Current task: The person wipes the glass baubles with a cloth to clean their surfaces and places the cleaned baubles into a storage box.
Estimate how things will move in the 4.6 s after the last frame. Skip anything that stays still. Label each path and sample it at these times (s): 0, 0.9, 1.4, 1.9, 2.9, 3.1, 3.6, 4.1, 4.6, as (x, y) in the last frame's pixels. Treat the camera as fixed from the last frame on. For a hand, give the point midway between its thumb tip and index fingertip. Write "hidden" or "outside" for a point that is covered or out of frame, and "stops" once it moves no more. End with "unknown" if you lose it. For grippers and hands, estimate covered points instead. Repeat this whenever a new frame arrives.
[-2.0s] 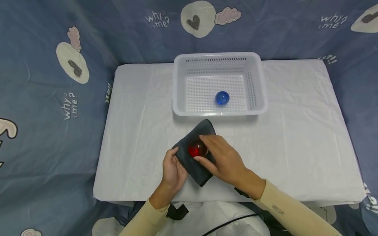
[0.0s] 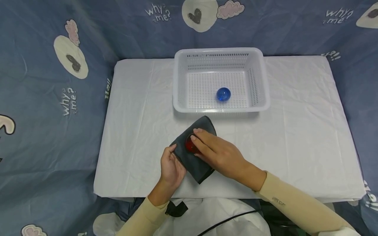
right hand: (188, 146) (192, 144) (191, 146) (197, 144) (193, 147) (194, 147) (195, 147) (191, 150) (193, 144)

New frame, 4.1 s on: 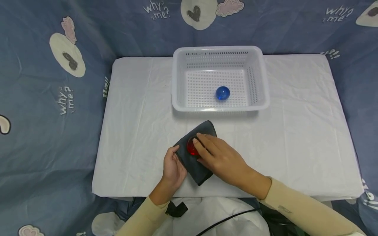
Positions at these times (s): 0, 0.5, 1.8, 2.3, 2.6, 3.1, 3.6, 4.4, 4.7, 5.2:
red glass ball: (196, 146) (200, 144) (197, 145) (197, 146) (196, 147) (200, 141) (205, 125) (214, 90) (210, 84) (208, 83)
dark grey cloth: (196, 154) (197, 155) (195, 155) (194, 155) (194, 154) (191, 151) (191, 150) (187, 148) (185, 147) (182, 148)
left hand: (179, 143) (181, 143) (177, 143) (177, 143) (176, 143) (174, 142) (172, 142) (168, 141) (165, 142) (162, 143)
right hand: (190, 150) (192, 144) (190, 145) (192, 144) (192, 144) (197, 138) (202, 124) (207, 89) (203, 83) (200, 85)

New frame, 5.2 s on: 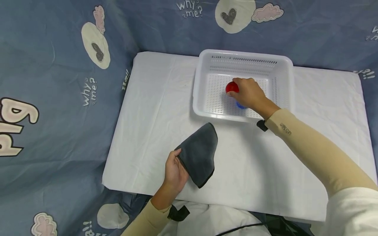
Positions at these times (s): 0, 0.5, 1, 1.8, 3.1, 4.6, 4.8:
dark grey cloth: (200, 154) (199, 153) (198, 153) (195, 152) (195, 152) (192, 152) (187, 149)
left hand: (179, 146) (179, 146) (177, 146) (173, 145) (174, 145) (172, 144) (166, 143)
right hand: (225, 91) (225, 92) (226, 90) (224, 90) (224, 89) (243, 79) (249, 85)

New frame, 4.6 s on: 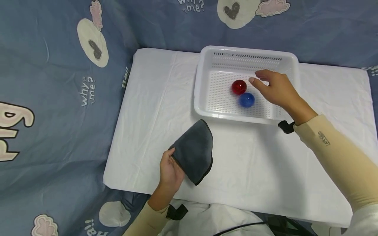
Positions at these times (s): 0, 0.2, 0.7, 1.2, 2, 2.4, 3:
dark grey cloth: (194, 151) (188, 149) (152, 137) (176, 142) (186, 152) (189, 154) (189, 154)
left hand: (173, 144) (167, 143) (138, 138) (166, 141) (193, 160) (199, 161) (204, 164)
right hand: (247, 76) (253, 83) (277, 96) (289, 109) (288, 119) (286, 123) (286, 129)

